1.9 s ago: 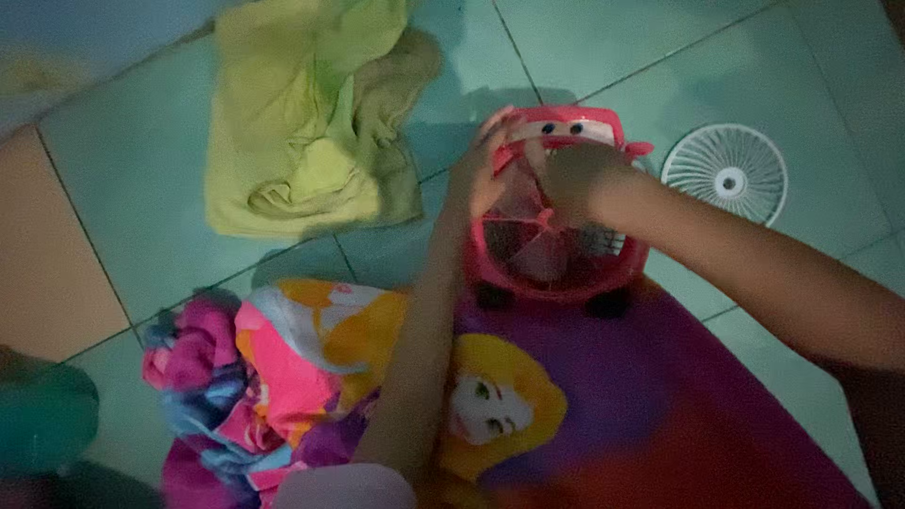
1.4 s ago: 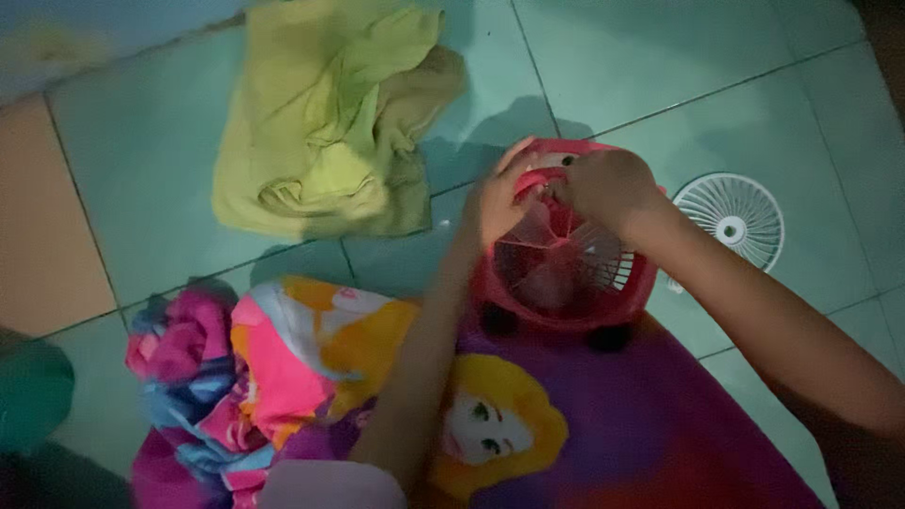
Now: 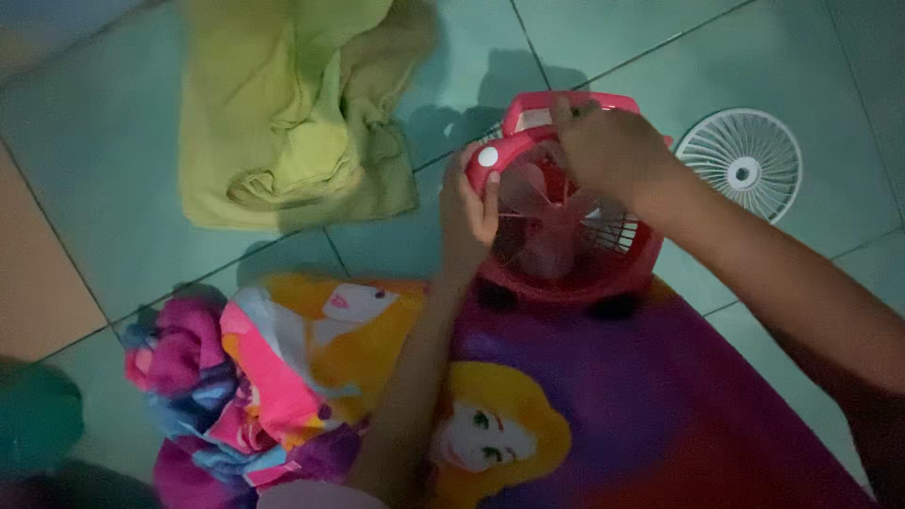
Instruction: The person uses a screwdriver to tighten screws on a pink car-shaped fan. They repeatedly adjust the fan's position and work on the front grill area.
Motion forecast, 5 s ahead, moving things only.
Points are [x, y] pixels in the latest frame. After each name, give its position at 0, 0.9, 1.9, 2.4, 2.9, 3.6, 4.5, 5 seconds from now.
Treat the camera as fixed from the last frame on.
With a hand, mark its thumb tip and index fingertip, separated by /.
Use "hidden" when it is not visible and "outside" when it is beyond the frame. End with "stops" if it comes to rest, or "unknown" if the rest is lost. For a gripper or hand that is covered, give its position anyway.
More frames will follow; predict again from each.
left hand: [494, 174]/[481, 143] [487, 174]/[469, 146] [488, 175]/[472, 153] [489, 175]/[468, 151] [490, 184]/[462, 163] [492, 184]/[478, 169] [491, 182]/[475, 160] [491, 181]/[474, 158]
right hand: [549, 151]/[569, 107] [542, 158]/[543, 121] [554, 153]/[537, 117] [540, 167]/[559, 110] [585, 183]/[552, 129] [556, 175]/[532, 141] [551, 155]/[550, 134] [541, 174]/[554, 103]

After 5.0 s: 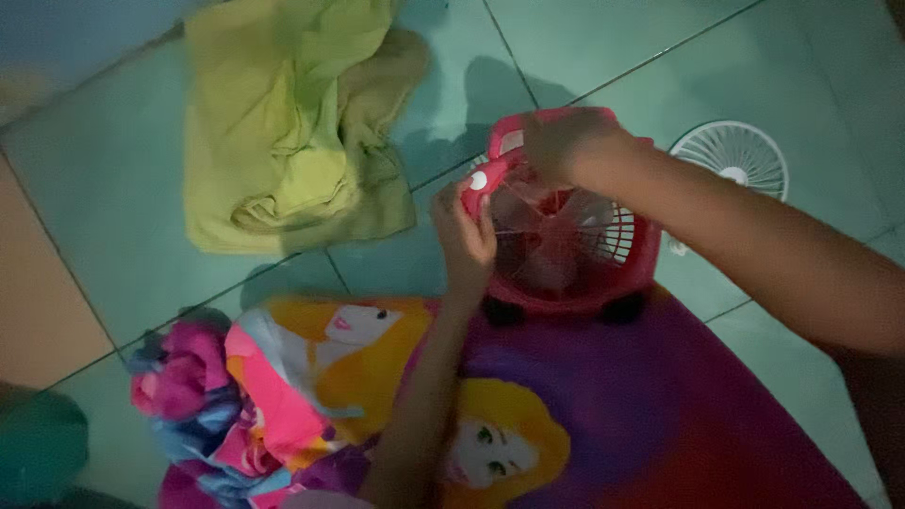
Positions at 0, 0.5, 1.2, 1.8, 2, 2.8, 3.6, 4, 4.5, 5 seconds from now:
small yellow and black screwdriver: hidden hidden [542, 153] [544, 160] [547, 149] [559, 137] [551, 138] [549, 132] [567, 124] [559, 145]
left hand: [485, 201]/[468, 180] [487, 199]/[472, 180] [552, 175]/[526, 148] [569, 184]/[540, 137] [572, 168]/[546, 129] [558, 168]/[547, 140] [587, 155]/[551, 111] [581, 161]/[560, 108] [574, 156]/[559, 90] [578, 176]/[549, 131]
right hand: [534, 192]/[543, 124] [559, 175]/[558, 174] [547, 168]/[546, 125] [555, 173]/[559, 149] [559, 153]/[565, 141] [569, 145]/[571, 114] [557, 145]/[554, 124] [553, 138]/[571, 133] [572, 143]/[592, 97] [554, 160]/[555, 132]

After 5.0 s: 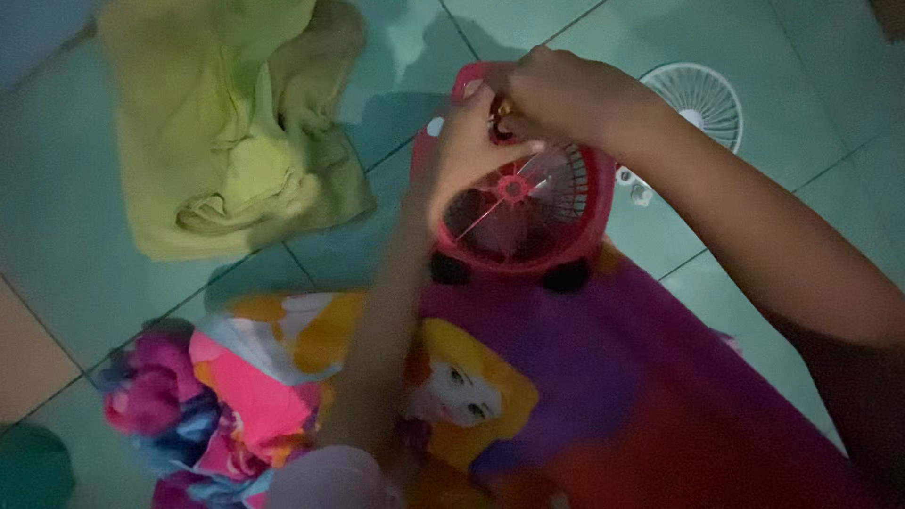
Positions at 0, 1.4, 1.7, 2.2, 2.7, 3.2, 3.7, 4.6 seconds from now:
pink car-shaped fan: [513, 175] [502, 183] [496, 190] [511, 192] [509, 188] [518, 189] [519, 190] [523, 180]
small yellow and black screwdriver: [505, 110] [488, 121] [496, 130] [502, 117] [503, 128] [501, 130] [499, 132] hidden
left hand: [533, 142]/[499, 98] [515, 154]/[495, 114] [518, 129]/[492, 103] [509, 144]/[498, 115] [480, 152]/[438, 99] [452, 163]/[429, 136] [450, 165]/[429, 137] [453, 168]/[397, 141]
right hand: [501, 126]/[500, 97] [498, 133]/[506, 120] [494, 121]/[523, 78] [493, 138]/[519, 94] [518, 140]/[493, 100] [503, 138]/[526, 123] [506, 125]/[490, 93] [498, 142]/[528, 121]

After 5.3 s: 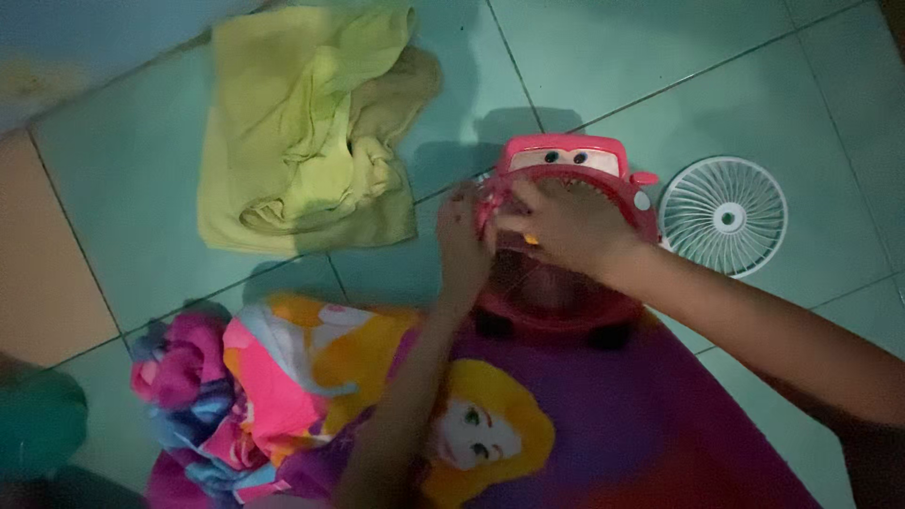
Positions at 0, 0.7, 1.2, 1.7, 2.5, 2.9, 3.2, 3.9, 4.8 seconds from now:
small yellow and black screwdriver: [529, 236] hidden hidden hidden [545, 187] hidden hidden hidden hidden
left hand: [491, 216]/[480, 185] [498, 216]/[456, 187] [500, 212]/[457, 182] [494, 212]/[482, 183] [494, 213]/[454, 185] [494, 214]/[475, 189] [494, 212]/[484, 193] [495, 208]/[478, 188] [493, 212]/[468, 180]
right hand: [527, 249]/[501, 218] [545, 188]/[555, 152] [566, 191]/[566, 187] [529, 188]/[565, 148] [551, 200]/[533, 158] [564, 178]/[570, 181] [552, 202]/[530, 160] [540, 201]/[530, 160] [555, 225]/[511, 159]

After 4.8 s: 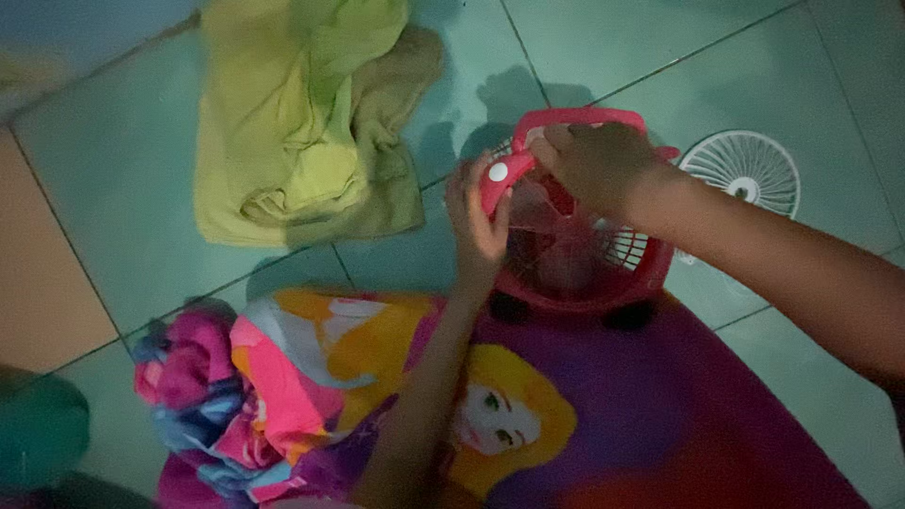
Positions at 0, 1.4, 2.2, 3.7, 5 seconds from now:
small yellow and black screwdriver: hidden [566, 170] hidden [568, 146] [562, 170]
left hand: [508, 192]/[481, 159] [507, 191]/[487, 167] [505, 194]/[477, 168] [507, 193]/[496, 173] [507, 192]/[465, 167]
right hand: [573, 205]/[527, 135] [582, 164]/[555, 148] [575, 190]/[548, 181] [577, 159]/[577, 122] [584, 190]/[562, 145]

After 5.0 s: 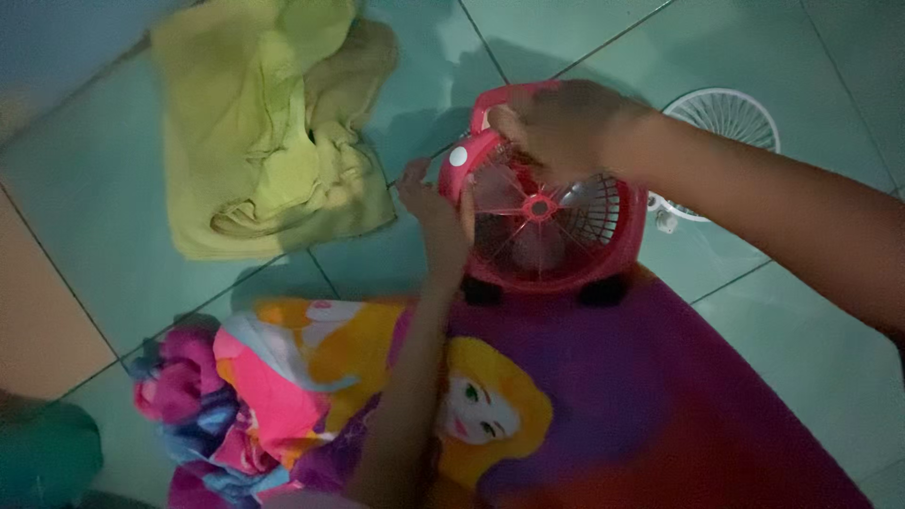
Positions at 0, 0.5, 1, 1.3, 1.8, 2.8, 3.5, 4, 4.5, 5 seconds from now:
left hand: [470, 180]/[424, 158] [471, 181]/[430, 162] [471, 176]/[449, 151] [472, 177]/[442, 154] [469, 177]/[446, 153] [472, 169]/[449, 145] [477, 174]/[428, 152] [473, 175]/[428, 152] [477, 174]/[425, 152] [471, 171]/[442, 147]
right hand: [543, 171]/[518, 127] [514, 155]/[506, 98] [531, 153]/[537, 151] [536, 176]/[504, 114] [518, 156]/[512, 107] [507, 138]/[519, 89] [524, 164]/[522, 109] [545, 132]/[537, 122] [543, 135]/[544, 132] [542, 149]/[516, 113]

